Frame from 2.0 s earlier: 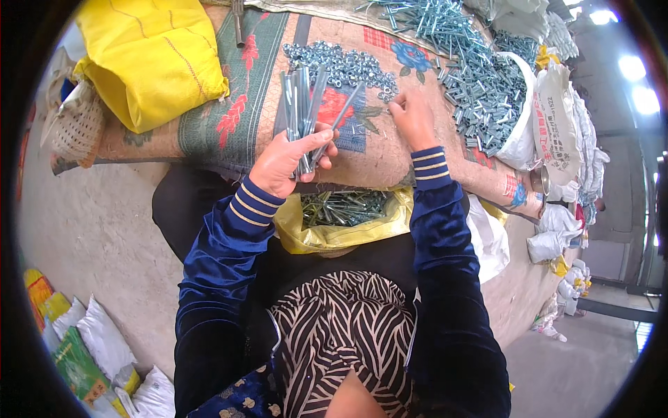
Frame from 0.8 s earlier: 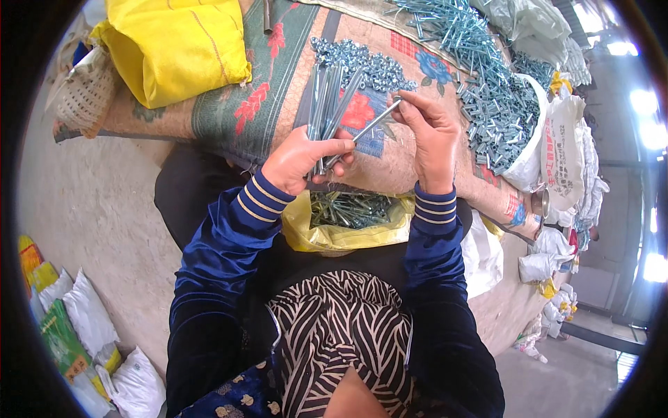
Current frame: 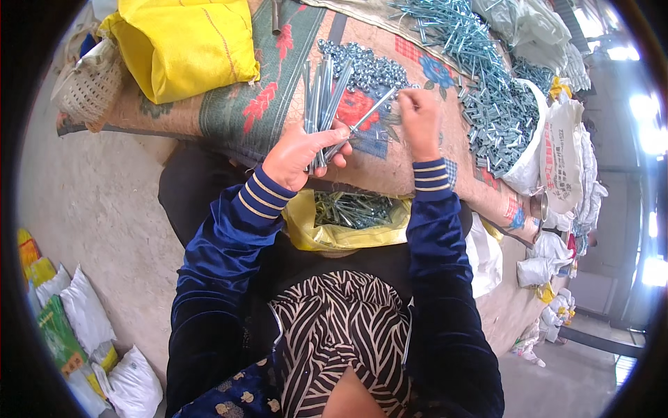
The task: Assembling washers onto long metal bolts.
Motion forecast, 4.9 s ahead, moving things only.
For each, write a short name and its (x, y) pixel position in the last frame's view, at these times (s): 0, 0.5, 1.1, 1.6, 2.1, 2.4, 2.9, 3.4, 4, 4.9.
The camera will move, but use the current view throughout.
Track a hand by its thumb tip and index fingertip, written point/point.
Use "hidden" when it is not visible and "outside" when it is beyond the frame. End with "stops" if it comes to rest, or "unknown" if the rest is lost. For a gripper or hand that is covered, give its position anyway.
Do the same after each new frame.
bundle of long metal bolts: (322, 104) (329, 109) (342, 108) (346, 116) (356, 127) (347, 123) (356, 138) (342, 130) (333, 122) (342, 129)
long metal bolt: (362, 121) (377, 133) (396, 126) (396, 130) (399, 134) hidden hidden hidden hidden hidden
long metal bolt: hidden hidden hidden hidden hidden hidden hidden (380, 153) (366, 135) (371, 148)
short metal sleeve: hidden hidden hidden hidden hidden hidden (425, 116) (410, 137) hidden hidden
left hand: (346, 131)/(344, 131) (357, 132)/(356, 137) (362, 144)/(358, 146) (364, 148)/(359, 143) (360, 153)/(357, 151) (354, 152)/(353, 142) (365, 164)/(370, 164) (359, 151)/(363, 156) (352, 142)/(352, 148) (359, 154)/(355, 157)
right hand: (399, 97)/(400, 95) (379, 129)/(379, 124) (405, 116)/(397, 117) (406, 119)/(397, 114) (380, 140)/(378, 137) (450, 144)/(455, 141) (437, 120)/(428, 111) (414, 138)/(408, 129) (436, 137)/(439, 132) (413, 127)/(411, 117)

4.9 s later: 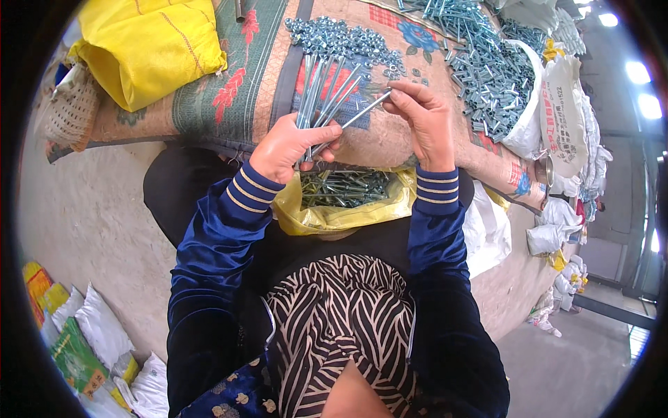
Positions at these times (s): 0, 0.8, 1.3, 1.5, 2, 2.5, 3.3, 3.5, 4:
bundle of long metal bolts: (318, 104) (298, 90) (310, 94) (306, 88) (319, 87) (328, 90) (328, 91) (326, 94) (340, 105)
long metal bolt: (353, 120) (339, 98) (349, 117) (355, 112) (381, 103) (374, 100) (380, 101) (385, 105) hidden
left hand: (339, 128)/(337, 132) (326, 112)/(323, 113) (336, 120)/(334, 122) (334, 105)/(336, 115) (342, 119)/(339, 123) (341, 123)/(335, 120) (342, 122)/(338, 122) (341, 128)/(335, 130) (354, 138)/(347, 137)
right hand: (397, 93)/(394, 83) (382, 71)/(390, 71) (379, 95)/(378, 97) (353, 106)/(350, 107) (395, 85)/(381, 83) (372, 99)/(375, 103) (385, 96)/(383, 87) (368, 109)/(360, 100) (467, 109)/(478, 119)

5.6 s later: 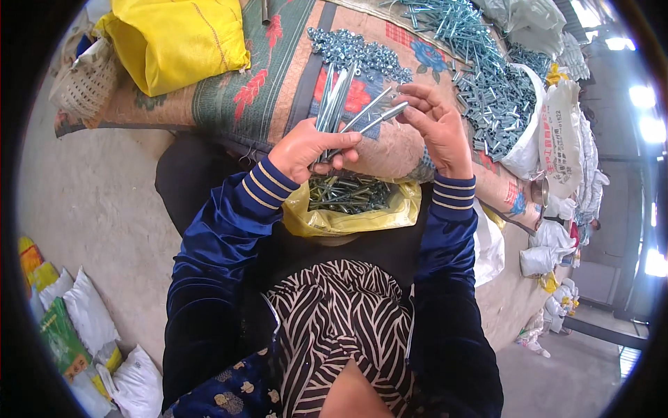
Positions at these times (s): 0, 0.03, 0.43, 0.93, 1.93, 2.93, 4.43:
bundle of long metal bolts: (331, 108) (331, 108) (330, 108) (334, 108) (320, 97) (365, 112) (359, 48)
long metal bolt: (367, 127) (367, 127) (362, 129) (373, 129) (352, 110) (393, 134) hidden
short metal sleeve: hidden hidden (423, 90) (402, 114) hidden hidden hidden
left hand: (356, 135)/(352, 142) (356, 134)/(352, 141) (354, 132)/(351, 139) (356, 137)/(353, 142) (342, 116)/(343, 122) (384, 143)/(378, 141) (383, 77)/(377, 78)
right hand: (408, 108)/(402, 89) (409, 107)/(403, 89) (437, 90)/(433, 86) (409, 115)/(412, 100) (424, 97)/(428, 92) (426, 117)/(421, 109) (395, 103)/(396, 96)

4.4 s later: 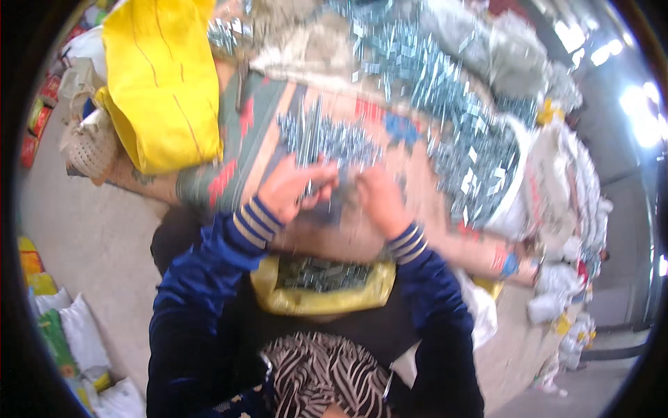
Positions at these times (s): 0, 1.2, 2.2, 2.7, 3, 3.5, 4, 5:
bundle of long metal bolts: (310, 141) (314, 148) (323, 164) (325, 168) (325, 170) (317, 176) (324, 183) (315, 174)
long metal bolt: hidden hidden hidden hidden hidden (335, 178) (343, 196) (339, 190)
left hand: (334, 169)/(330, 170) (328, 167)/(329, 164) (335, 196)/(331, 188) (337, 201)/(334, 188) (335, 204)/(330, 193) (330, 194)/(328, 201) (336, 212)/(329, 211) (329, 197)/(329, 203)
right hand: (359, 186)/(361, 179) (361, 175)/(363, 172) (362, 171)/(365, 184) (374, 166)/(370, 165) (353, 189)/(350, 181) (433, 176)/(445, 178) (389, 182)/(381, 172) (375, 186)/(378, 164)

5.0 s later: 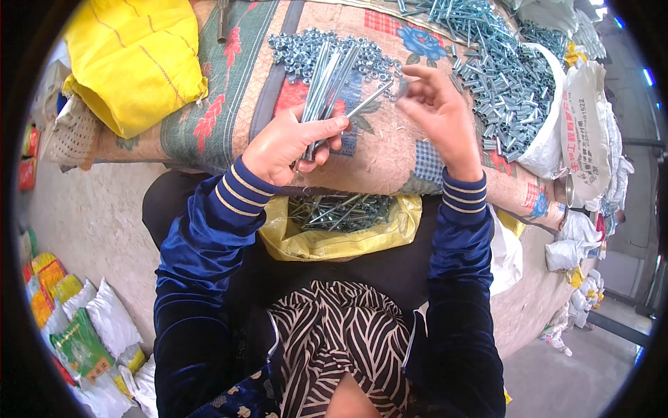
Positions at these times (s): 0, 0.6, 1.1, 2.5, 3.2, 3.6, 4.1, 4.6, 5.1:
bundle of long metal bolts: (325, 92) (312, 89) (300, 82) (301, 87) (310, 88) (314, 91) (329, 96) (332, 86) (334, 86)
long metal bolt: (357, 110) (350, 112) (344, 89) (347, 95) (351, 106) (360, 116) (384, 107) (401, 103) (399, 104)
short metal sleeve: (402, 89) hidden hidden hidden hidden hidden (361, 118) stops
left hand: (345, 118)/(345, 126) (338, 113)/(340, 113) (330, 103)/(332, 102) (334, 109)/(334, 109) (339, 116)/(334, 116) (347, 124)/(342, 122) (345, 110)/(346, 128) (354, 124)/(350, 124) (353, 123)/(352, 121)
right hand: (402, 104)/(404, 78) (369, 119)/(366, 107) (418, 83)/(421, 78) (388, 78)/(387, 61) (402, 66)/(397, 68) (382, 96)/(382, 95) (403, 85)/(387, 99) (425, 81)/(411, 92) (424, 78)/(405, 71)

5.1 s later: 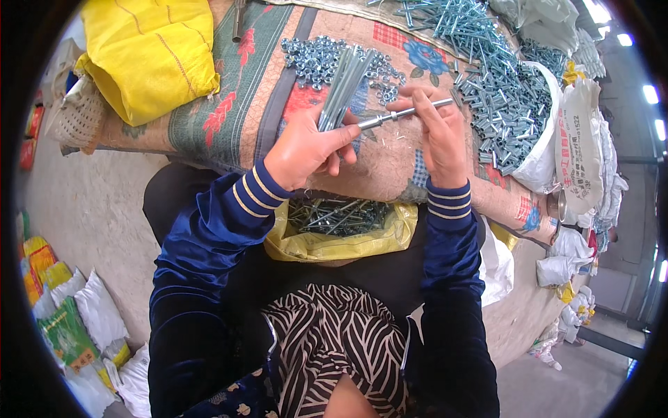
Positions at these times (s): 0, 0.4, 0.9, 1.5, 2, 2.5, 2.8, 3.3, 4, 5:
bundle of long metal bolts: (342, 92) (340, 92) (353, 110) (344, 104) (339, 102) (315, 91) (306, 88) (307, 91) (317, 94) (317, 91)
long metal bolt: hidden hidden hidden hidden (373, 131) (349, 92) (341, 90) (344, 90) (353, 101) (361, 102)
short metal sleeve: hidden hidden hidden (434, 84) (411, 113) hidden hidden hidden hidden hidden
left hand: (358, 129)/(357, 127) (354, 131)/(351, 122) (355, 133)/(350, 121) (352, 136)/(357, 139) (355, 132)/(358, 140) (337, 100)/(344, 114) (330, 101)/(337, 108) (332, 103)/(337, 106) (344, 113)/(344, 120) (346, 109)/(346, 112)
right hand: (427, 90)/(409, 83) (392, 107)/(393, 106) (371, 120)/(370, 112) (444, 93)/(438, 83) (421, 108)/(413, 96) (412, 95)/(415, 88) (411, 91)/(413, 88) (412, 89)/(416, 89) (424, 90)/(424, 87) (416, 107)/(416, 100)

